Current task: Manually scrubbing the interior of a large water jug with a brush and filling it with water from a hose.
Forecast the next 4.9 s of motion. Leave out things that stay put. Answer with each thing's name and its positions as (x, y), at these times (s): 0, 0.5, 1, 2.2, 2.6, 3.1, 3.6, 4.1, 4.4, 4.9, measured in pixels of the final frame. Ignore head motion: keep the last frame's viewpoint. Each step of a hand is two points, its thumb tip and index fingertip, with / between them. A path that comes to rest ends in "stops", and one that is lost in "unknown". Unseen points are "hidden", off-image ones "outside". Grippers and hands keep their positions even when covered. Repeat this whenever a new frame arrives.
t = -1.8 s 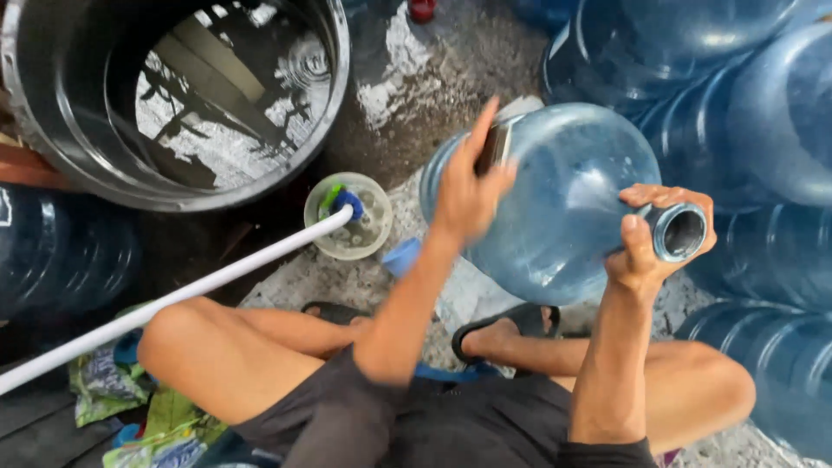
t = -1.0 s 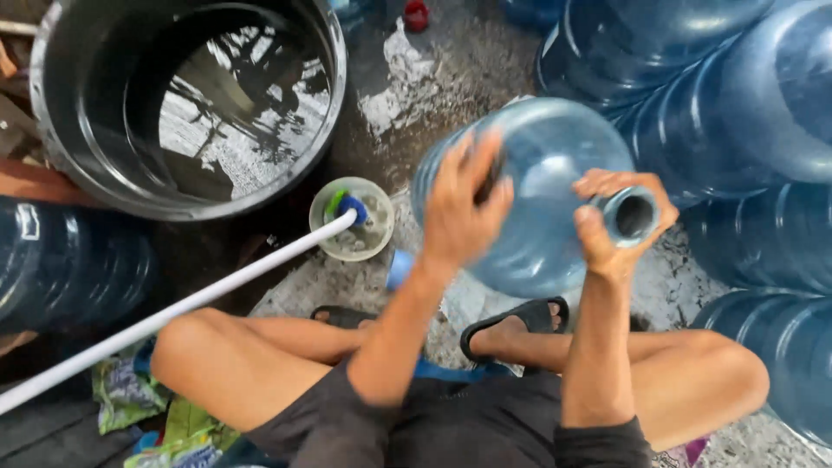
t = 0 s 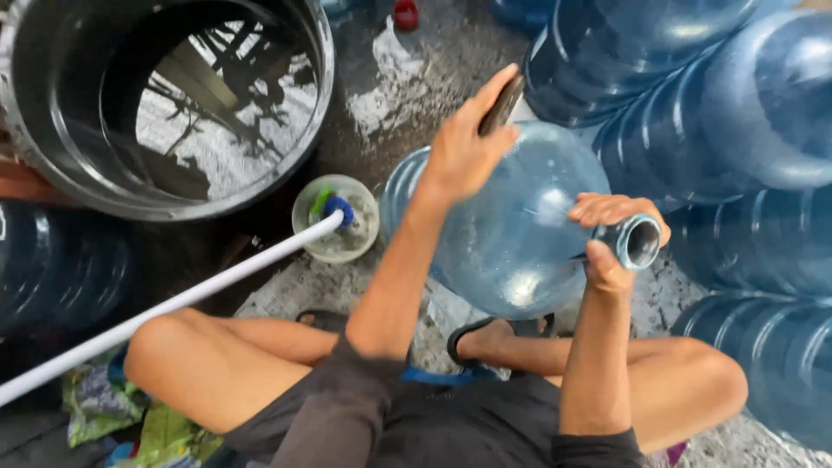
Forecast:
large blue water jug: (507, 218) (524, 215) (545, 189) (514, 215) (504, 236) (510, 219) (507, 235) (509, 232) (510, 203) (502, 227)
small dark scrub brush: (503, 104) (482, 183) (492, 260) (462, 210) (454, 223) (470, 261) (470, 188) (505, 131) (493, 223) (490, 141)
left hand: (507, 151)/(507, 84) (493, 197)/(491, 139) (507, 257)/(487, 212) (477, 222)/(458, 170) (470, 238)/(437, 184) (483, 258)/(453, 210) (488, 203)/(470, 143) (509, 167)/(510, 108) (501, 228)/(500, 181) (502, 172)/(492, 116)
right hand: (593, 240)/(610, 222) (610, 206)/(623, 191) (648, 200)/(663, 193) (591, 208)/(611, 210) (617, 228)/(631, 238) (626, 222)/(639, 208) (611, 241)/(626, 230) (573, 230)/(598, 222) (599, 226)/(622, 222) (640, 250)/(656, 236)

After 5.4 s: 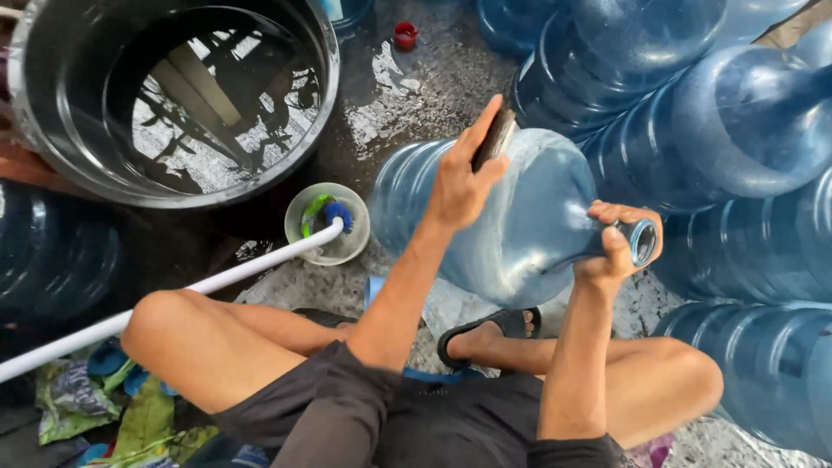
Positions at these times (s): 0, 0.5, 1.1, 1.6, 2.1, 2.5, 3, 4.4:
large blue water jug: (501, 212) (506, 217) (510, 210) (530, 186) (522, 191) (522, 190) (524, 205) (525, 206)
small dark scrub brush: (494, 138) (446, 159) (460, 143) (485, 211) (494, 255) (495, 251) (476, 255) (484, 207)
left hand: (502, 174)/(488, 114) (463, 180)/(453, 127) (475, 165)/(461, 119) (501, 225)/(489, 177) (509, 248)/(515, 209) (504, 249)/(516, 215) (490, 245)/(497, 205) (506, 211)/(483, 166)
right hand: (617, 231)/(632, 221) (574, 226)/(605, 198) (603, 218)/(615, 200) (618, 191)/(632, 182) (593, 194)/(613, 189) (578, 199)/(600, 194) (573, 224)/(594, 219) (639, 211)/(644, 214)

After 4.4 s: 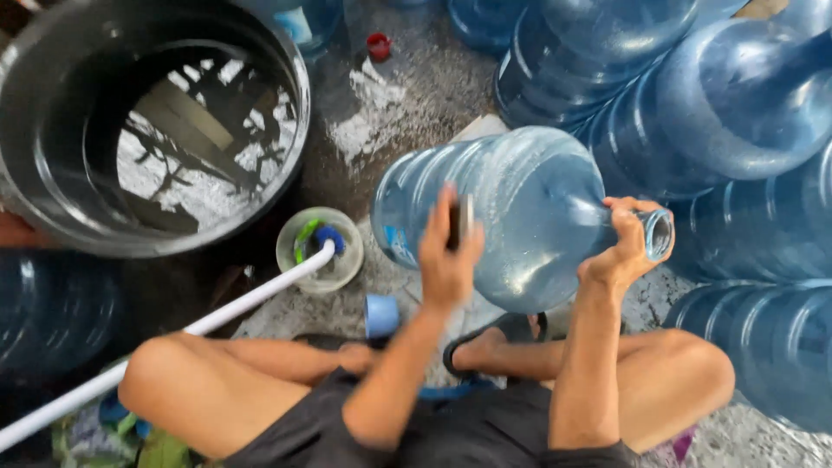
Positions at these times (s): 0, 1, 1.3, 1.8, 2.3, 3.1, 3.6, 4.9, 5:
large blue water jug: (504, 214) (477, 225) (474, 199) (463, 219) (473, 203) (482, 202) (486, 195) stops
small dark scrub brush: (459, 222) (418, 180) (438, 270) (432, 223) (353, 240) (343, 249) (496, 254) (468, 241) (472, 248)
left hand: (482, 225)/(454, 180) (433, 193)/(414, 154) (456, 261)/(434, 226) (449, 204)/(437, 163) (363, 255)/(355, 231) (357, 253)/(344, 242) (515, 253)/(512, 218) (482, 241)/(479, 196) (483, 236)/(474, 196)
right hand: (621, 211)/(628, 212) (555, 235)/(574, 216) (550, 199)/(571, 190) (515, 231)/(541, 218) (579, 185)/(592, 189) (619, 163)/(630, 168) (603, 148)/(617, 139) (578, 164)/(598, 167) (585, 174)/(605, 172)

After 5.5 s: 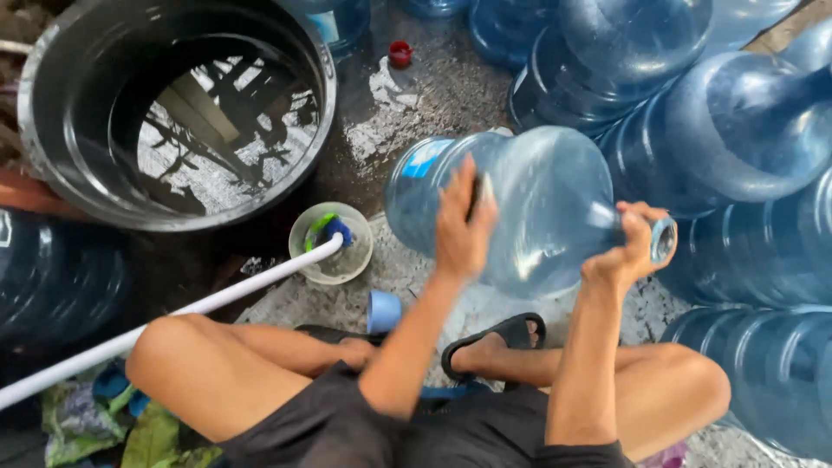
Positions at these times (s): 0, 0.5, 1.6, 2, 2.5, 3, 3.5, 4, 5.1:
large blue water jug: (514, 211) (510, 219) (509, 238) (511, 235) (504, 229) (507, 227) (504, 206) (509, 223) (507, 229)
small dark scrub brush: (477, 195) (485, 183) (461, 216) (475, 193) (455, 225) (467, 253) (465, 251) (372, 245) (344, 258)
left hand: (492, 196)/(474, 157) (485, 196)/(476, 160) (476, 229)/(468, 195) (486, 191)/(480, 160) (464, 231)/(458, 196) (473, 252)/(459, 217) (476, 243)/(466, 203) (375, 225)/(388, 222) (357, 255)/(355, 244)
right hand: (632, 210)/(637, 217) (637, 249)/(654, 242) (656, 249)/(651, 262) (642, 273)/(651, 270) (648, 228)/(671, 242) (652, 228)/(653, 234) (637, 205)/(644, 210) (649, 234)/(651, 232) (652, 256)/(657, 246)

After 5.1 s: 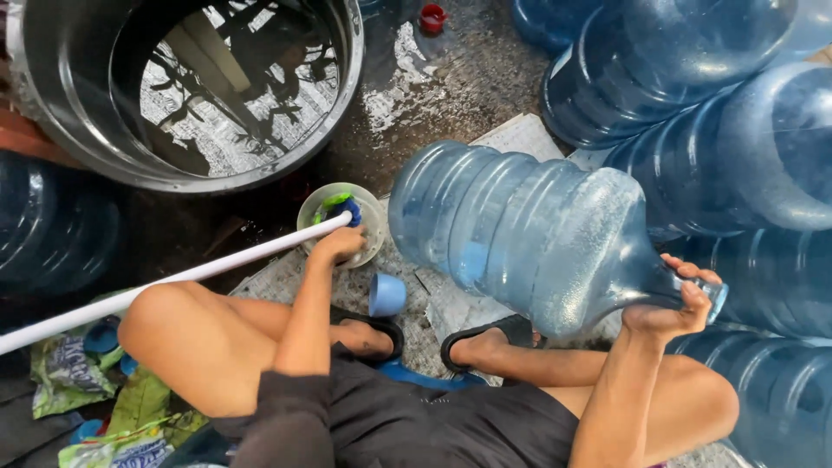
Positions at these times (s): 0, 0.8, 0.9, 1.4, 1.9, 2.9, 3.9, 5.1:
large blue water jug: (533, 237) (547, 238) (547, 232) (548, 227) (547, 219) (534, 242) (524, 244) (530, 250)
small dark scrub brush: (351, 242) (411, 183) (522, 241) (416, 183) (520, 238) (369, 235) (433, 186) (529, 255)
left hand: (365, 240)/(364, 228) (441, 189)/(407, 163) (527, 251)/(495, 195) (454, 192)/(413, 175) (522, 244)/(495, 199) (391, 234)/(361, 247) (462, 191)/(419, 157) (546, 249)/(529, 198)
right hand: (690, 288)/(696, 278) (694, 303)/(692, 303) (700, 301)/(698, 305) (699, 293)/(691, 298) (697, 289)/(692, 293) (679, 300)/(673, 301) (673, 308)/(664, 311) (681, 324)/(683, 315)

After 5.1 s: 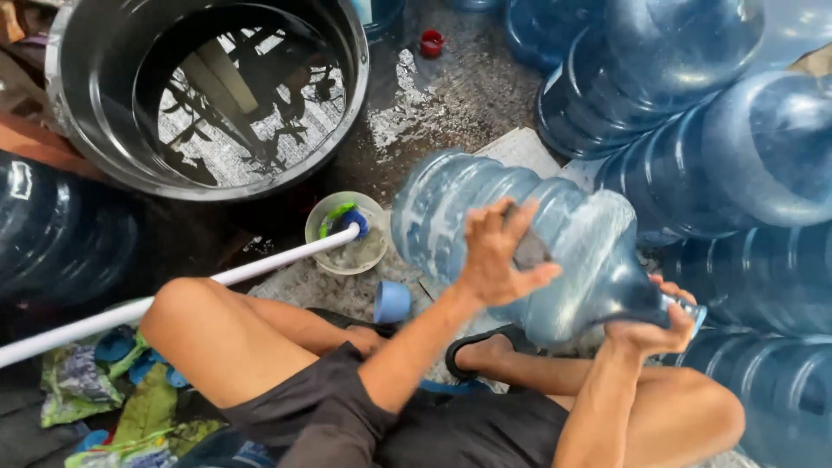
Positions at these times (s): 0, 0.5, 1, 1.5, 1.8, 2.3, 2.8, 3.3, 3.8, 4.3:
large blue water jug: (526, 244) (529, 250) (533, 246) (535, 242) (531, 238) (528, 238) (526, 240) (529, 242) (539, 226) (534, 225)
small dark scrub brush: (524, 242) (439, 173) (498, 241) (437, 184) (452, 183) (483, 201) (462, 157) (514, 184) (366, 229) (364, 230)
left hand: (540, 235)/(522, 190) (479, 174)/(454, 156) (522, 248)/(489, 197) (461, 185)/(434, 166) (474, 186)/(447, 161) (507, 207)/(475, 170) (495, 168)/(462, 143) (536, 192)/(514, 164) (384, 226)/(366, 211) (360, 240)/(364, 214)
right hand: (674, 305)/(676, 298) (676, 304)/(677, 290) (679, 298)/(680, 295) (674, 305)/(682, 292) (671, 296)/(679, 278) (674, 274)/(676, 281) (674, 298)/(682, 284) (671, 301)/(678, 283) (687, 287)/(669, 271) (656, 246)/(674, 246)

